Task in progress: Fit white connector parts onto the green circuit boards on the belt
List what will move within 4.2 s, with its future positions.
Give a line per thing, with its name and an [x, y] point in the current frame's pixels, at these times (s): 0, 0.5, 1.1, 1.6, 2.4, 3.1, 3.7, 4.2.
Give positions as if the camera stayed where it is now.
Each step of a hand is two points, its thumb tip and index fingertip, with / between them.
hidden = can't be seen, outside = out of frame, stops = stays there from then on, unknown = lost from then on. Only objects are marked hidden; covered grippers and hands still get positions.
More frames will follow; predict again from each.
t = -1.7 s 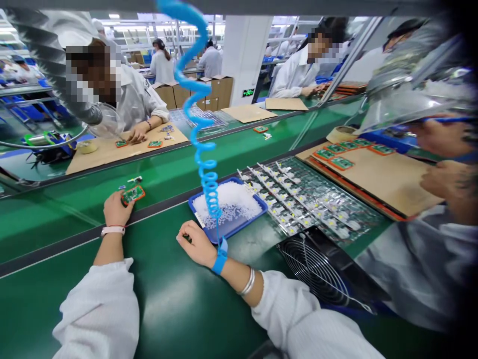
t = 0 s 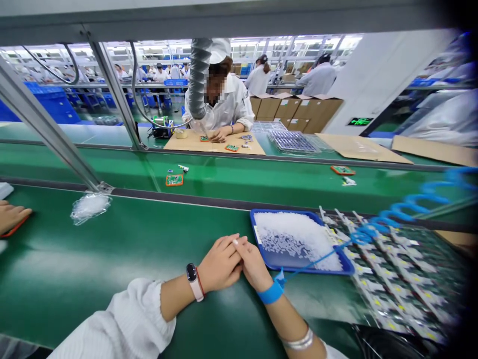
green circuit board in orange housing: [204, 139] [204, 139] [204, 139] [204, 139] [204, 139] [204, 139] [204, 139] [221, 210]
left hand: [240, 269]/[251, 249] [242, 275]/[250, 249] [241, 277]/[253, 251] [240, 269]/[250, 246] [244, 279]/[251, 265] [235, 260]/[222, 273] [239, 250]/[235, 258] [230, 218]/[228, 204]
right hand: [233, 241]/[225, 245] [233, 243]/[231, 246] [237, 245]/[234, 242] [236, 245]/[236, 232] [232, 252]/[222, 245] [223, 273]/[213, 250] [222, 258]/[216, 248] [298, 235]/[292, 229]

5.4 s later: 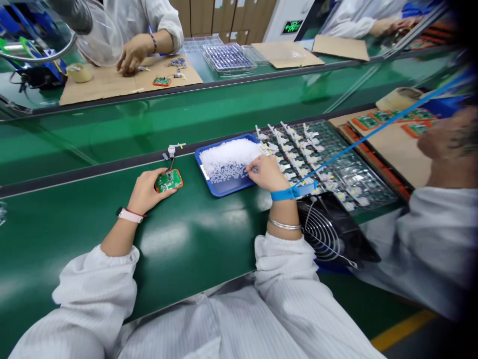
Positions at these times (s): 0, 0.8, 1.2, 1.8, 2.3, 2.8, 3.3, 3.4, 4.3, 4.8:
green circuit board in orange housing: [170, 181] [169, 192] [168, 192] [170, 202] [167, 209] [170, 208] [171, 208] [171, 208] [170, 203] [171, 204]
left hand: [176, 190]/[168, 170] [176, 201]/[169, 182] [177, 201]/[171, 183] [179, 213]/[173, 191] [173, 195]/[174, 197] [173, 196]/[173, 199] [172, 197]/[172, 201] [171, 197]/[171, 201] [172, 202]/[166, 192] [179, 214]/[172, 192]
right hand: [250, 171]/[246, 173] [249, 175]/[248, 179] [248, 172]/[247, 178] [230, 169]/[230, 173] [176, 196]/[178, 199] [176, 196]/[178, 200] [176, 197]/[177, 201] [176, 198]/[177, 202] [199, 180]/[198, 185] [246, 177]/[244, 180]

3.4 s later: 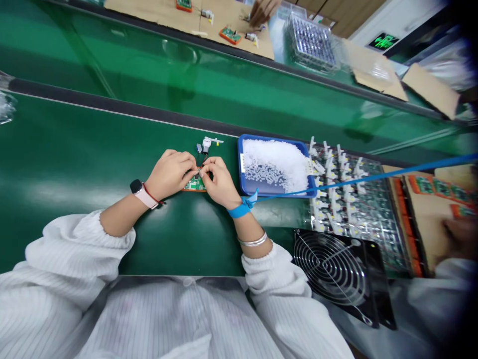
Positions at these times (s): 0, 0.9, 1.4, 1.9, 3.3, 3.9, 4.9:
green circuit board in orange housing: [195, 182] [204, 182] [206, 179] [205, 178] [205, 179] [185, 186] [182, 82]
left hand: [198, 171]/[194, 175] [198, 176]/[193, 163] [199, 191]/[199, 166] [197, 190]/[198, 169] [197, 170]/[196, 174] [196, 170]/[193, 166] [182, 101]/[178, 81]
right hand: [202, 174]/[201, 178] [236, 166]/[233, 170] [280, 183]/[275, 185] [281, 181]/[276, 186] [201, 171]/[200, 175] [203, 170]/[203, 175] [222, 154]/[213, 161]

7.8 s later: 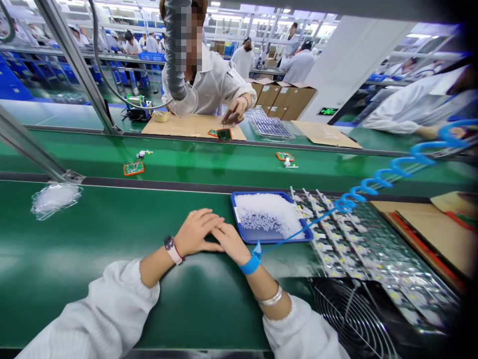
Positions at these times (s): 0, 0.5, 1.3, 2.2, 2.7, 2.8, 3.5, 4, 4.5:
green circuit board in orange housing: [224, 135] [224, 135] [215, 214] [206, 238] [208, 238] [209, 239] [217, 239] [205, 240] [206, 242]
left hand: [223, 251]/[223, 222] [208, 211]/[204, 186] [215, 225]/[214, 204] [210, 230]/[211, 232] [209, 229]/[209, 233] [209, 230]/[209, 233] [211, 233]/[213, 229] [211, 233]/[214, 229] [213, 228]/[214, 233]

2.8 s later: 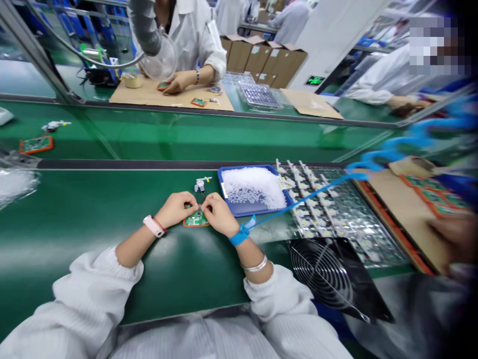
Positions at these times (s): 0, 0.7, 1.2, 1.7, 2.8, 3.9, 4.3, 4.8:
green circuit board in orange housing: [196, 218] [204, 218] [190, 222] [190, 224] [200, 228] [177, 144] [115, 146] [115, 146]
left hand: [198, 208]/[198, 211] [199, 210]/[201, 207] [200, 210]/[202, 207] [201, 206]/[203, 210] [202, 227]/[202, 205] [173, 153]/[165, 141] [173, 169]/[171, 157] [179, 202]/[179, 190]
right hand: [203, 207]/[203, 213] [265, 196]/[263, 200] [262, 194]/[260, 199] [205, 205]/[205, 210] [205, 206]/[204, 210] [217, 197]/[215, 198] [229, 191]/[226, 194] [272, 186]/[272, 183]

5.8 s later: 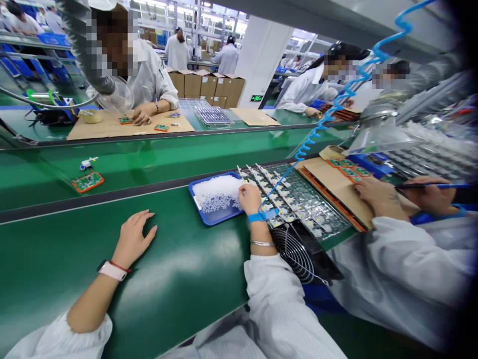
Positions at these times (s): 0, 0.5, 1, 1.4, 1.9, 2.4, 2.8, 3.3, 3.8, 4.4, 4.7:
green circuit board in orange housing: [125, 121] [125, 121] [125, 121] [125, 121] [125, 121] [125, 121] [125, 121] [125, 121] [125, 121] [125, 121] [173, 200]
left hand: [155, 227]/[154, 216] [156, 227]/[154, 217] [156, 227]/[155, 218] [156, 227]/[155, 219] [156, 227]/[155, 219] [156, 227]/[155, 219] [156, 227]/[155, 218] [156, 228]/[155, 219] [156, 228]/[155, 219] [167, 212]/[159, 192] [173, 207]/[169, 189]
right hand: [242, 192]/[237, 191] [238, 198]/[235, 198] [233, 202]/[231, 203] [238, 204]/[232, 204] [239, 204]/[232, 205] [237, 205]/[230, 205] [238, 205]/[231, 205] [240, 204]/[232, 205] [241, 204]/[233, 205] [239, 203]/[235, 204] [235, 202]/[234, 205]

